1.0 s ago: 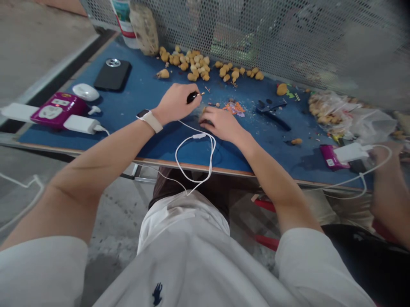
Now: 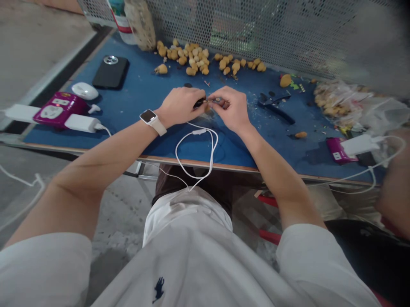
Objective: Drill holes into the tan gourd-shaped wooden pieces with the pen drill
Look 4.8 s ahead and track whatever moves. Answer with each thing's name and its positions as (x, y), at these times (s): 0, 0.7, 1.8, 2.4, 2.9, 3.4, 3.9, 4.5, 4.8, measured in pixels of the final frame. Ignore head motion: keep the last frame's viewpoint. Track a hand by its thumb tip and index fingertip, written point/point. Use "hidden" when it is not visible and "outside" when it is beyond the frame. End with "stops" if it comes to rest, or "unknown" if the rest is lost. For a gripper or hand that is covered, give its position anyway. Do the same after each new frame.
right hand: (202, 101)/(205, 100) (197, 99)/(204, 106) (201, 104)/(205, 107) (202, 104)/(205, 106) (202, 101)/(205, 102) (203, 101)/(203, 102) (204, 105)/(206, 100) (212, 115)/(214, 114) (209, 103)/(210, 103)

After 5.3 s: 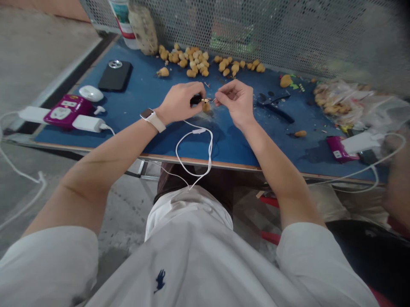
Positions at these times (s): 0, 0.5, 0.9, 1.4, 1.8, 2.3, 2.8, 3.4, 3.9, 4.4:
black pen drill with white cord: (196, 100) (197, 99) (194, 94) (195, 97) (195, 98) (196, 98) (196, 99) (195, 95) (203, 105) (204, 102)
right hand: (206, 91)/(208, 92) (209, 86)/(209, 90) (204, 94)/(206, 93) (213, 94)/(216, 99) (215, 95)/(216, 99) (214, 94)/(215, 99) (212, 94)/(213, 99) (208, 105)/(218, 108) (199, 104)/(209, 111) (200, 98)/(208, 108)

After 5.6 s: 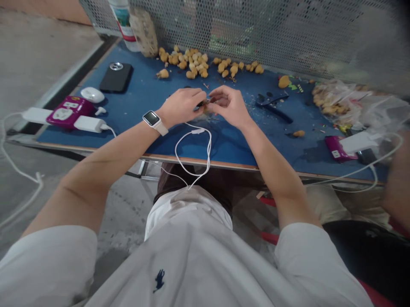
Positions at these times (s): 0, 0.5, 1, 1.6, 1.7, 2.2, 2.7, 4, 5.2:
black pen drill with white cord: (201, 104) (201, 106) (200, 108) (201, 107) (201, 106) (199, 104) (194, 100) (192, 95) (195, 102)
thin metal drill bit: hidden hidden hidden hidden hidden (211, 100) (207, 99) (208, 92) (208, 98)
left hand: (203, 106)/(202, 107) (203, 107)/(202, 106) (201, 106)/(202, 107) (201, 108)/(201, 108) (201, 107)/(201, 108) (202, 106)/(204, 106) (198, 101)/(203, 99) (207, 94)/(206, 96) (204, 99)/(205, 103)
right hand: (199, 104)/(206, 102) (198, 106)/(205, 106) (198, 102)/(206, 110) (197, 102)/(206, 110) (196, 105)/(206, 108) (208, 116)/(211, 116) (210, 119)/(209, 120) (210, 94)/(202, 93) (204, 96)/(204, 98)

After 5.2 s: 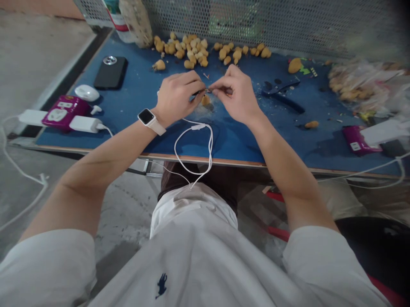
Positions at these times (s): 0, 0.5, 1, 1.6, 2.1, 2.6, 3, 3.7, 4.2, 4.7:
black pen drill with white cord: (195, 95) (197, 96) (204, 97) (200, 96) (204, 97) (196, 95) (194, 95) (192, 92) (193, 92) (201, 96)
left hand: (204, 91)/(206, 95) (205, 97)/(206, 101) (208, 99)/(205, 103) (206, 98)/(205, 100) (208, 100)/(206, 106) (204, 95)/(204, 98) (202, 96)/(204, 99) (204, 90)/(206, 95) (203, 92)/(205, 96) (205, 95)/(207, 97)
right hand: (204, 87)/(204, 89) (204, 96)/(206, 96) (206, 100)/(212, 100) (206, 98)/(214, 98) (202, 95)/(213, 102) (220, 111)/(225, 113) (219, 106)/(225, 108) (203, 84)/(210, 80) (195, 90)/(204, 83) (194, 92)/(202, 91)

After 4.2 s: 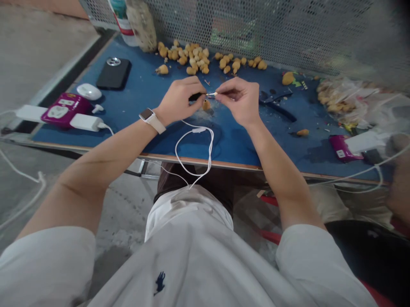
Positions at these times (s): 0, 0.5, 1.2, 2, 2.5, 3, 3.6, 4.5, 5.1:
black pen drill with white cord: (195, 97) (202, 101) (201, 101) (202, 103) (204, 104) (204, 104) (204, 105) (204, 102) (220, 90)
left hand: (204, 97)/(206, 101) (206, 100)/(207, 102) (205, 104)/(206, 104) (206, 105)/(208, 105) (206, 106)/(208, 107) (205, 106)/(206, 107) (204, 105)/(206, 105) (206, 103)/(206, 105) (218, 98)/(216, 83)
right hand: (197, 96)/(205, 89) (196, 97)/(203, 97) (196, 101)/(202, 103) (198, 101)/(205, 106) (204, 101)/(209, 107) (203, 102)/(206, 110) (202, 97)/(208, 112) (203, 96)/(207, 112) (205, 92)/(203, 86)

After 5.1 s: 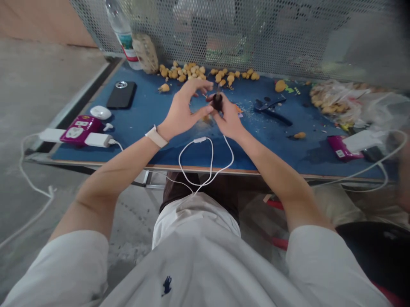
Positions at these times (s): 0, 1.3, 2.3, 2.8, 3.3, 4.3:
black pen drill with white cord: (217, 102) (228, 107) (222, 117) stops
thin metal drill bit: hidden (216, 108) (209, 116) stops
left hand: (216, 110)/(214, 97) (204, 116)/(205, 105) (202, 120)/(199, 115) stops
right hand: (203, 105)/(202, 100) (217, 106)/(219, 112) (211, 120)/(210, 116) stops

